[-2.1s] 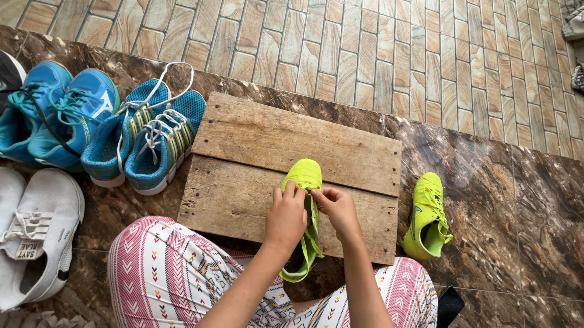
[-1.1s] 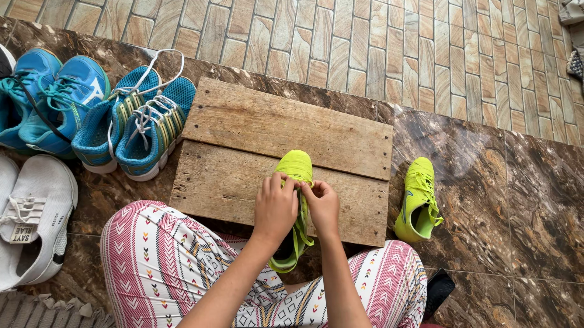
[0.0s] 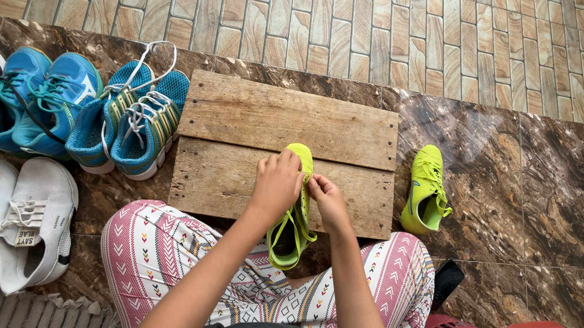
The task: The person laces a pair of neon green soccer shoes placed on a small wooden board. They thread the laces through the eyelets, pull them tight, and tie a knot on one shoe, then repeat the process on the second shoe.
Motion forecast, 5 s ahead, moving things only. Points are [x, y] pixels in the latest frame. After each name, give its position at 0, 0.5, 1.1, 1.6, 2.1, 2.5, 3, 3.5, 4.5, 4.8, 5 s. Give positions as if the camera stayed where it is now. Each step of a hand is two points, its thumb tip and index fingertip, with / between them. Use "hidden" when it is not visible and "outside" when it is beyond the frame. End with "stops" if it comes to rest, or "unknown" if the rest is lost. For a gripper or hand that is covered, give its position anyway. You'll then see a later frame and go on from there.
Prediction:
neon green shoelace: [294, 219] [303, 213] [303, 213] [303, 213] [296, 214] [299, 213] [297, 251] [306, 243] [291, 250] [297, 246] [272, 248]
left hand: [304, 177]/[297, 167] [301, 194]/[297, 188] [298, 210]/[291, 207] [297, 223]/[289, 217] [281, 211]/[277, 175] [292, 218]/[278, 181] [304, 273]/[301, 266] [307, 244]/[303, 235] [288, 253]/[289, 230] [287, 217]/[290, 213] [307, 200]/[310, 208]
right hand: [311, 179]/[304, 176] [314, 177]/[306, 173] [312, 182]/[307, 178] [307, 184]/[305, 178] [307, 213]/[317, 187] [305, 209]/[317, 185] [302, 207]/[308, 204] [313, 240]/[316, 231] [309, 211]/[312, 199] [311, 249]/[308, 239] [262, 314]/[257, 306]

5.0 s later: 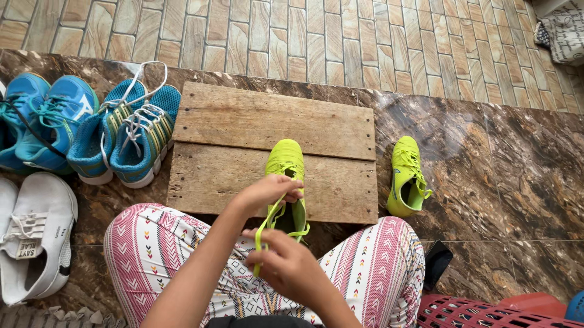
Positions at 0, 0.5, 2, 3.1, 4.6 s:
neon green shoelace: [269, 219] [224, 192] [253, 182] [219, 176] [240, 167]
left hand: [299, 180]/[302, 189] [221, 177]/[221, 176] [243, 181]/[238, 195] [192, 169]/[202, 172] [275, 174]/[271, 173]
right hand: [263, 269]/[258, 260] [284, 266]/[285, 275] [300, 218]/[299, 214] [264, 216]/[265, 206] [281, 187]/[289, 177]

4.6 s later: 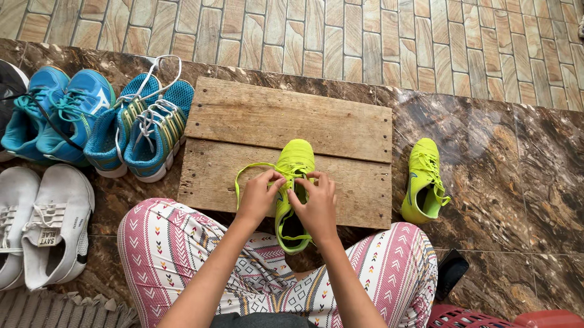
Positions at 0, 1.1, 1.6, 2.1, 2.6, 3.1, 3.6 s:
neon green shoelace: [248, 169] [245, 172] [267, 180] [312, 205] [305, 212] [306, 266] [306, 266]
left hand: [284, 179]/[280, 177] [292, 190]/[287, 178] [296, 208]/[284, 197] stops
right hand: [289, 193]/[297, 182] [296, 189]/[299, 184] [323, 225]/[324, 225] [327, 228]/[330, 216] [314, 234]/[313, 228] [306, 231]/[312, 211] [296, 213]/[299, 209]

